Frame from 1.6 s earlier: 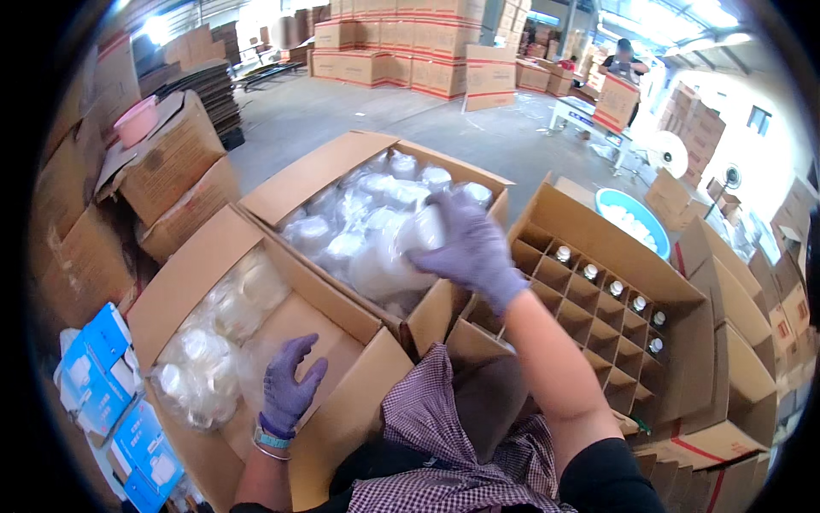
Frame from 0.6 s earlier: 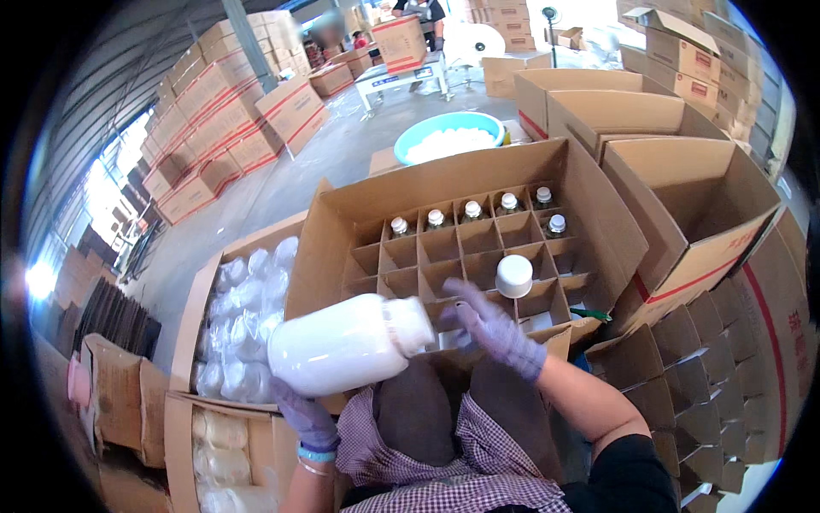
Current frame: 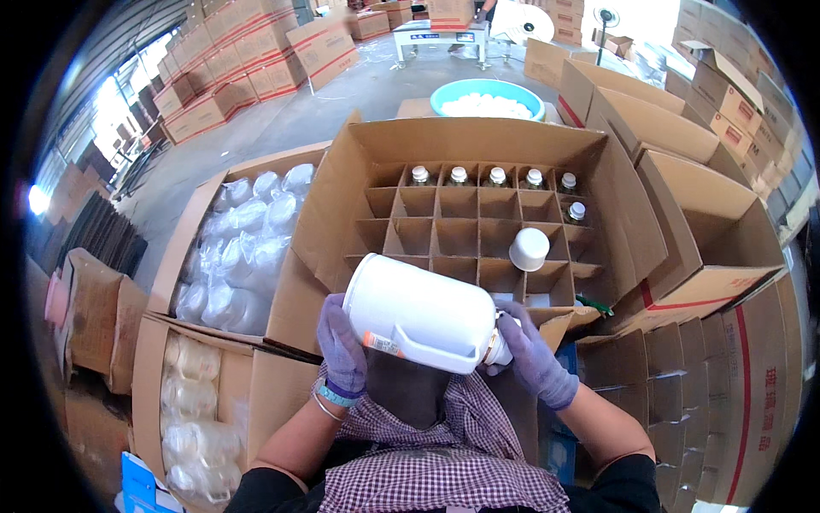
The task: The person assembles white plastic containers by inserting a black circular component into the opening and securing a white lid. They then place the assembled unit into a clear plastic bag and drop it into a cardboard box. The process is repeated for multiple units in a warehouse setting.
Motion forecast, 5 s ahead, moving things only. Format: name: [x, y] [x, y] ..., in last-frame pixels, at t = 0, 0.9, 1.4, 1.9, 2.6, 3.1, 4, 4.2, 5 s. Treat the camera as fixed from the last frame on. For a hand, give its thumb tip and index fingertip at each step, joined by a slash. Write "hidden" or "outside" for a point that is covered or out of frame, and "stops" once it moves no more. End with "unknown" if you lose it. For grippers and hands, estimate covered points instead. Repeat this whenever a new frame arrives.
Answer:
white thermos shell with handle: [420, 315] [520, 270] [541, 280] [485, 381] [422, 357] [369, 404] [345, 335] [342, 314] [432, 384]
white thermos cup cap: [529, 249] [529, 249] [529, 249] [529, 249] [529, 249] [529, 249] [510, 261] [444, 320] [435, 433]
white thermos base with black center: [355, 290] [409, 289] stops
silver glass liner with white stopper: [420, 178] [421, 177] [409, 151] [400, 393] [419, 404] [435, 412] [398, 323] [406, 330] [445, 365]
left hand: [342, 308]/[356, 299] [424, 178]/[413, 165] [391, 145]/[378, 132] [421, 430]/[414, 337] [389, 362]/[387, 325] [387, 395]/[375, 336] [288, 350]/[314, 335] [283, 332]/[309, 308] [415, 290]/[415, 301]
right hand: [483, 359]/[490, 313] [567, 318]/[591, 294] [609, 323]/[611, 297] [573, 351]/[564, 313] [512, 362]/[520, 318] [401, 469]/[440, 396] [510, 264]/[506, 231] [456, 346]/[452, 298] [443, 385]/[447, 350]

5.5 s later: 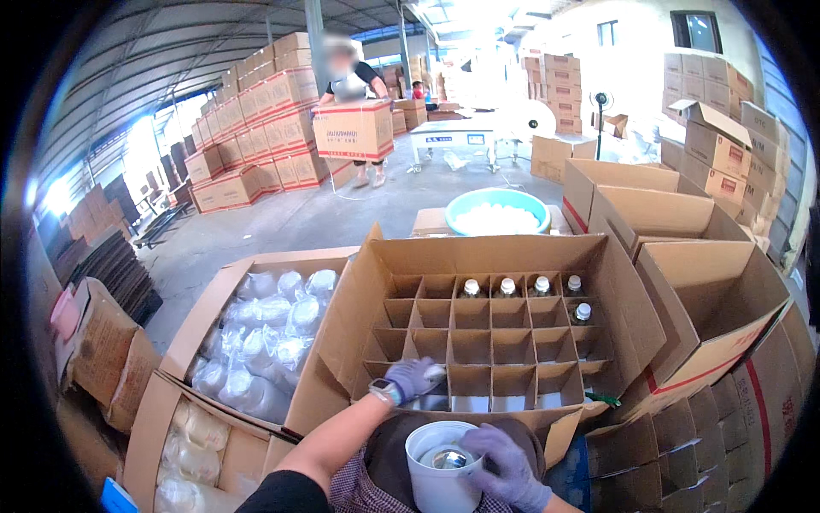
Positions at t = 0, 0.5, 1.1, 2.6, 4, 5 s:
white thermos shell with handle: [445, 477] [451, 466] [474, 475] [450, 470] [469, 488] [431, 508]
white thermos base with black center: [432, 374] [435, 427] [456, 415] [447, 424] [476, 477] [459, 495]
left hand: [436, 383]/[430, 364] [404, 439]/[413, 393] [448, 488]/[407, 402] [408, 442]/[431, 438] [460, 475]/[478, 457] outside/[432, 480]
right hand: [469, 470]/[467, 443] [426, 468]/[432, 425] [440, 445]/[443, 409] [464, 441]/[453, 434] outside outside/[438, 492]

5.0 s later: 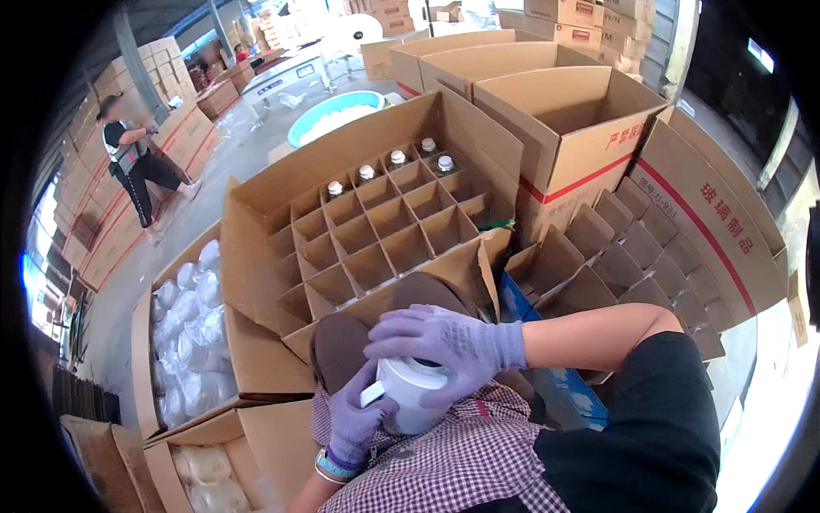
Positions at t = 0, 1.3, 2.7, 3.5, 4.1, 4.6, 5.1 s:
white thermos shell with handle: [413, 404] [413, 397] [432, 372] [379, 343] stops
white thermos base with black center: [418, 369] [438, 383] [460, 342] [354, 299] stops
green-handled tool: [497, 226] [424, 334] [468, 302] [500, 219] [494, 227] stops
clear plastic bag: hidden hidden hidden [219, 348] [170, 271] [276, 205] [335, 261]
left hand: [398, 403]/[378, 361] [386, 384]/[415, 345] [428, 399]/[405, 350] [234, 345]/[213, 348] [102, 267]/[113, 241] [240, 220]/[232, 189] [302, 302]/[309, 292]
right hand: [424, 399]/[373, 354] [473, 366]/[459, 378] [464, 323]/[470, 323] [494, 226]/[502, 209] [361, 290]/[329, 233] [322, 239]/[320, 229] [397, 268]/[399, 262]

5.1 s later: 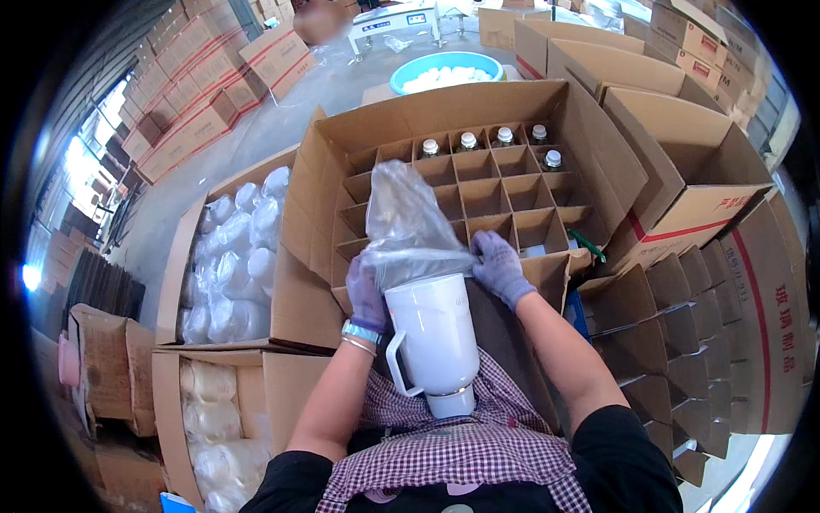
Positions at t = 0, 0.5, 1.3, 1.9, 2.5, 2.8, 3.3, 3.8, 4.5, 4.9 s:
white thermos shell with handle: [433, 336] [437, 329] [679, 286] hidden hidden hidden hidden hidden hidden hidden
white thermos cup cap: [451, 401] [443, 397] [700, 317] hidden hidden hidden hidden hidden hidden hidden
clear plastic bag: [410, 228] [413, 295] [670, 286] hidden hidden hidden hidden hidden hidden hidden
white thermos shell with handle: [265, 283] [265, 283] [265, 283] [265, 283] [255, 272] [346, 296] [423, 336] [333, 289] [376, 313] [400, 323]
white thermos cup cap: [261, 263] [261, 263] [261, 263] [261, 263] [230, 241] [223, 331] [513, 347] [526, 206] stops
white thermos base with black center: hidden hidden hidden hidden hidden hidden [355, 331] [332, 327] [297, 322] [325, 329]
left hand: [363, 262]/[373, 253] [385, 341]/[399, 337] [502, 368]/[513, 344] [225, 336]/[214, 335] [255, 255]/[215, 236] [361, 361]/[321, 278] [377, 364]/[348, 318] [271, 322]/[282, 307] [284, 325]/[306, 300] [327, 330]/[330, 307]
right hand: [473, 254]/[477, 249] [462, 419]/[468, 370] [686, 313]/[704, 309] [631, 268]/[640, 258] [491, 275]/[487, 246] [395, 368]/[420, 247] [511, 348]/[497, 329] [521, 219]/[522, 183] [463, 349]/[458, 264] [472, 364]/[480, 279]

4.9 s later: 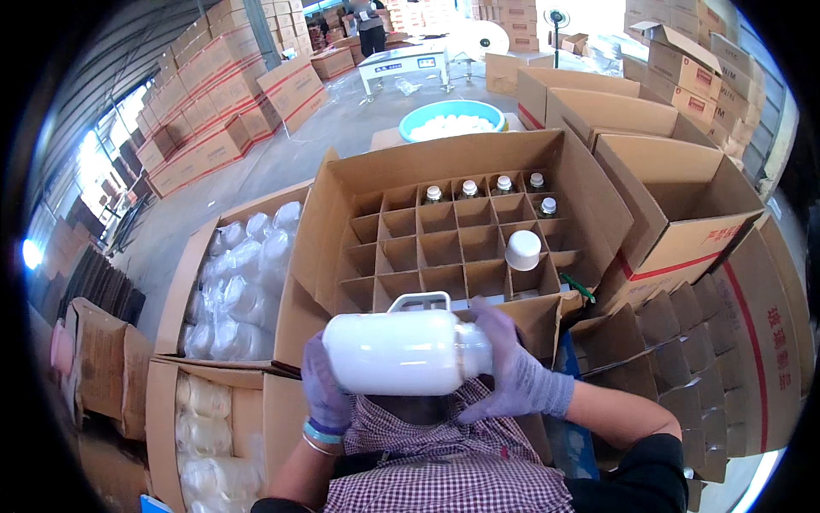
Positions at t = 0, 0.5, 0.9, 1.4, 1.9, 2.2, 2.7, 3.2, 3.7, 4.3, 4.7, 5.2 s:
white thermos shell with handle: [400, 353] [502, 291] [528, 284] [525, 281] [485, 341] [451, 396] [408, 364] [368, 403] [367, 363] [349, 325] [370, 328] [434, 394]
white thermos cup cap: [523, 250] [523, 250] [523, 250] [523, 250] [523, 250] [523, 250] [523, 250] [523, 250] [523, 250] [516, 258] [473, 327] [437, 433]
white thermos base with black center: [329, 353] [379, 273] [388, 283] stops
silver glass liner with white stopper: [433, 196] [433, 196] [433, 196] [438, 185] [398, 366] [405, 373] [418, 386] [433, 401] [447, 345] [397, 298] [409, 326] [431, 372]
left hand: [332, 353]/[336, 333] [394, 293]/[387, 273] [427, 225]/[418, 207] [436, 185]/[423, 167] [422, 394]/[396, 296] [387, 440]/[380, 405] [385, 373]/[383, 337] [383, 400]/[375, 358] [341, 366]/[329, 338] [312, 356]/[321, 341] [338, 374]/[331, 354] [427, 386]/[413, 369]
right hand: [465, 392]/[476, 315] [567, 310]/[571, 292] [580, 301]/[585, 291] [583, 302]/[576, 293] [572, 313]/[564, 281] [493, 345]/[489, 330] [480, 365]/[490, 327] [406, 446]/[429, 362] [423, 360]/[448, 312] [510, 269]/[509, 234] [462, 349]/[457, 303] [455, 369]/[453, 335]

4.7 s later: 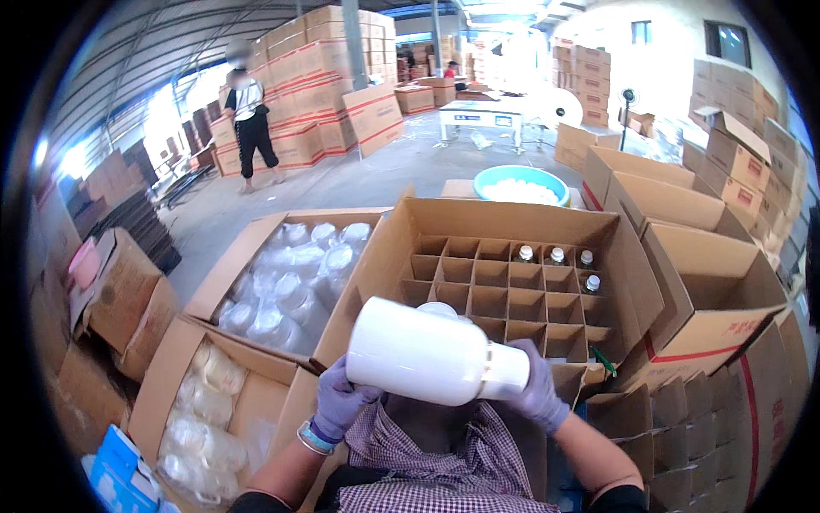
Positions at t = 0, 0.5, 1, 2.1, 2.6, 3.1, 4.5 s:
white thermos shell with handle: [419, 353] [458, 424] [461, 403] [452, 422] [459, 404] [458, 402] [475, 431]
white thermos cup cap: [507, 372] [451, 460] [448, 449] [437, 459] [453, 452] [457, 448] hidden
white thermos base with black center: [437, 310] [437, 310] [453, 306] [471, 338] [473, 349] [463, 355] [496, 394]
silver glass liner with white stopper: [453, 359] [466, 401] [463, 373] [463, 373] [463, 373] hidden hidden
left hand: [377, 385]/[374, 367] [452, 416]/[443, 399] [463, 309]/[453, 290] [484, 384]/[490, 331] [440, 345]/[447, 335] [439, 367]/[450, 363] [457, 457]/[456, 402]
right hand: [494, 389]/[498, 349] [481, 407]/[487, 377] [493, 375]/[501, 332] [468, 349]/[472, 310] [514, 330]/[508, 308] [474, 370]/[464, 364] [479, 410]/[478, 365]

